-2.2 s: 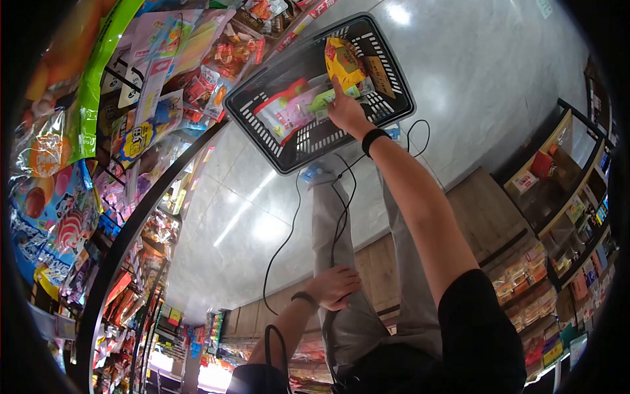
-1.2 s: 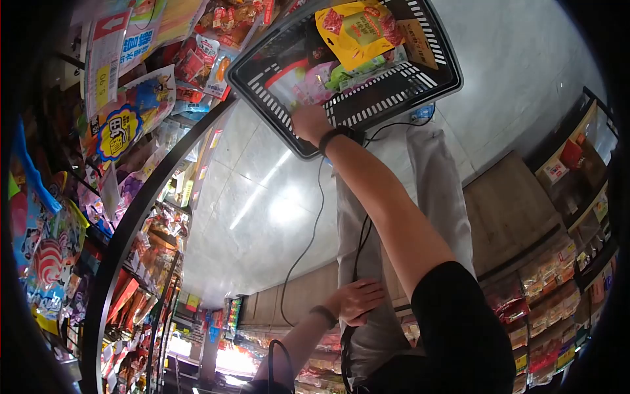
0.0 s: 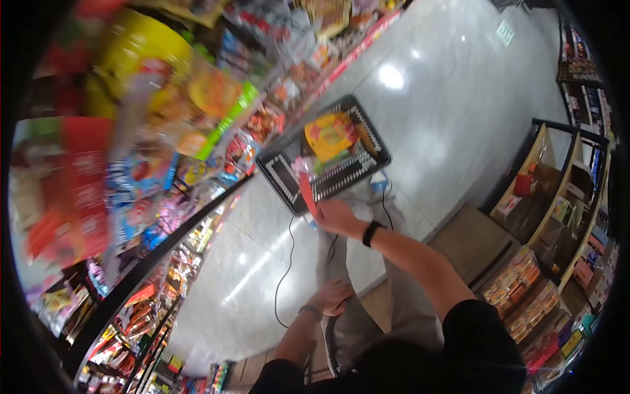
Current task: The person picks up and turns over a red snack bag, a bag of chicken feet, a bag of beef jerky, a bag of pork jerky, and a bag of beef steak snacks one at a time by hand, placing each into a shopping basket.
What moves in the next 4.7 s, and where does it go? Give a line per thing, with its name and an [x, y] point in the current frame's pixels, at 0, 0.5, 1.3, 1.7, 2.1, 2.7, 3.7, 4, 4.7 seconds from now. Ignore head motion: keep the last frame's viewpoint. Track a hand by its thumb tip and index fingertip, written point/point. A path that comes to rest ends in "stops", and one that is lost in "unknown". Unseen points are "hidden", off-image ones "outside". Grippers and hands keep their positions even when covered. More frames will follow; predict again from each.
red and white green-pea snack bag: [307, 189] outside hidden hidden hidden hidden hidden hidden hidden
left hand: [342, 307]/[352, 294] [422, 342]/[382, 309] unknown
right hand: [319, 215]/[323, 215] outside unknown

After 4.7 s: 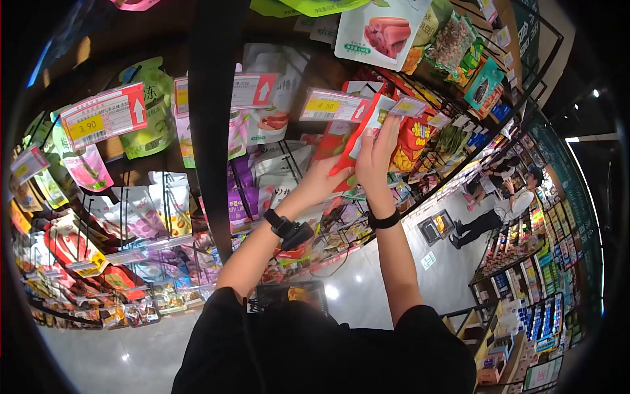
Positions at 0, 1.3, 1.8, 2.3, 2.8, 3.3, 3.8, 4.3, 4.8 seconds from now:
red and white green-pea snack bag: [362, 141] [345, 127] stops
yellow pork jerky bag: [300, 295] [300, 295] [300, 295] [300, 295] [295, 299] [308, 312] [294, 371] outside outside
left hand: [352, 167]/[353, 160] [342, 238]/[335, 213] [317, 343]/[306, 340] [333, 377]/[322, 373] [340, 381]/[340, 372] [340, 380]/[337, 371] [298, 380]/[297, 375] outside outside
right hand: [368, 132]/[391, 113] [359, 216]/[368, 187] [369, 328]/[363, 317] [345, 328]/[345, 330] [291, 305]/[285, 304] [314, 310]/[315, 310] [328, 385]/[324, 383] outside outside

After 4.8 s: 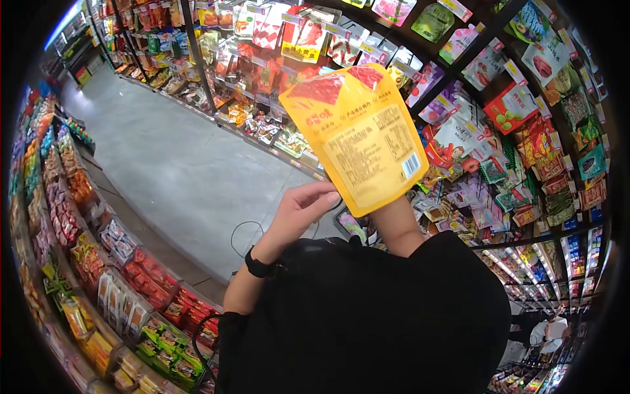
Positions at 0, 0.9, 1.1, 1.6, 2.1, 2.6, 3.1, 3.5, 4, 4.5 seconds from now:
yellow pork jerky bag: [354, 138] [287, 29] [292, 21] [295, 8] [174, 36] [206, 24] outside outside outside outside
left hand: [334, 198]/[342, 190] [270, 54]/[275, 59] [277, 44]/[283, 51] [274, 34]/[280, 37] [189, 45]/[198, 42] [177, 42]/[187, 39] [227, 11]/[230, 11] [243, 0]/outside outside outside
right hand: [369, 114]/[352, 102] [294, 41]/[265, 51] [298, 30]/[266, 41] [299, 9]/[263, 13] [185, 27]/[192, 14] [196, 24]/[208, 18] outside outside outside outside

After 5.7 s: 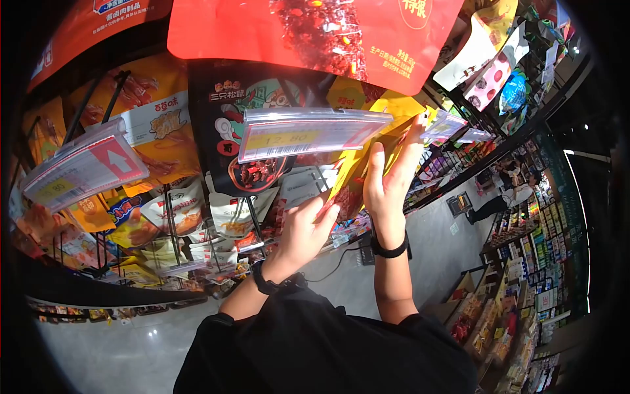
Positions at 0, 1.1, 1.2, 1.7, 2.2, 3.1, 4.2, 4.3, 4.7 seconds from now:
yellow pork jerky bag: [374, 150] [344, 127] stops
black beef jerky bag: hidden hidden hidden hidden hidden [399, 238] [458, 237] [473, 234] [483, 229]
left hand: [336, 207]/[334, 198] [392, 330]/[400, 316] [407, 335]/[415, 328] [444, 325]/[453, 333] [470, 270]/[471, 281] [425, 292]/[410, 294] [447, 267]/[442, 253] [463, 254]/[462, 240] [484, 247]/[481, 243]
right hand: [379, 146]/[417, 117] [419, 266]/[419, 251] [436, 292]/[436, 275] [494, 345]/[487, 331] [511, 275]/[503, 264] [402, 253]/[402, 253] [458, 238]/[455, 244] [475, 237]/[472, 243] [508, 233]/[504, 236]

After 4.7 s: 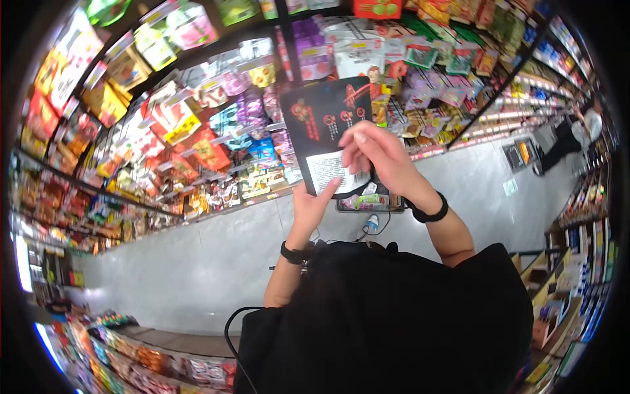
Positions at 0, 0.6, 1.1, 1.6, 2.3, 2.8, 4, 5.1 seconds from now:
black beef jerky bag: [330, 136] [300, 169] [307, 184] [286, 185] [311, 206] [255, 229] [129, 183] [79, 140]
left hand: [336, 182]/[332, 172] [285, 206]/[300, 196] [272, 221]/[297, 204] [257, 235]/[272, 212] [283, 216]/[312, 196] [266, 237]/[283, 206] [131, 195]/[132, 190] [81, 153]/[80, 145]
right hand: [357, 134]/[344, 146] [357, 204]/[357, 195] [358, 216]/[359, 205] [355, 218]/[357, 228] [320, 256]/[335, 258] [275, 284]/[275, 281] [135, 189]/[138, 180] [71, 148]/[67, 135]

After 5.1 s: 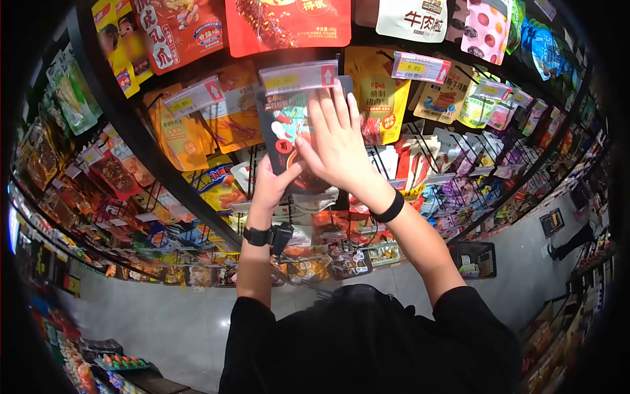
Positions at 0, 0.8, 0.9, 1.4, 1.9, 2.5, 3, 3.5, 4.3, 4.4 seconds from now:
black beef jerky bag: [303, 133] [303, 124] [305, 122] [301, 121] [300, 101] [319, 107] [319, 107] hidden hidden hidden
left hand: [300, 164]/[294, 145] [299, 152]/[294, 129] [299, 151]/[295, 129] [292, 148]/[287, 127] [293, 197]/[284, 175] [455, 301]/[457, 294] [491, 305]/[486, 300] [528, 255]/[524, 255] [487, 263]/[485, 262] [481, 263]/[480, 261]
right hand: [301, 139]/[314, 98] [295, 122]/[311, 91] [294, 121]/[310, 91] [288, 124]/[291, 98] [292, 96]/[294, 80] [439, 299]/[439, 293] [485, 332]/[477, 330] [521, 298]/[516, 297] [512, 284]/[509, 282] [513, 284]/[510, 282]

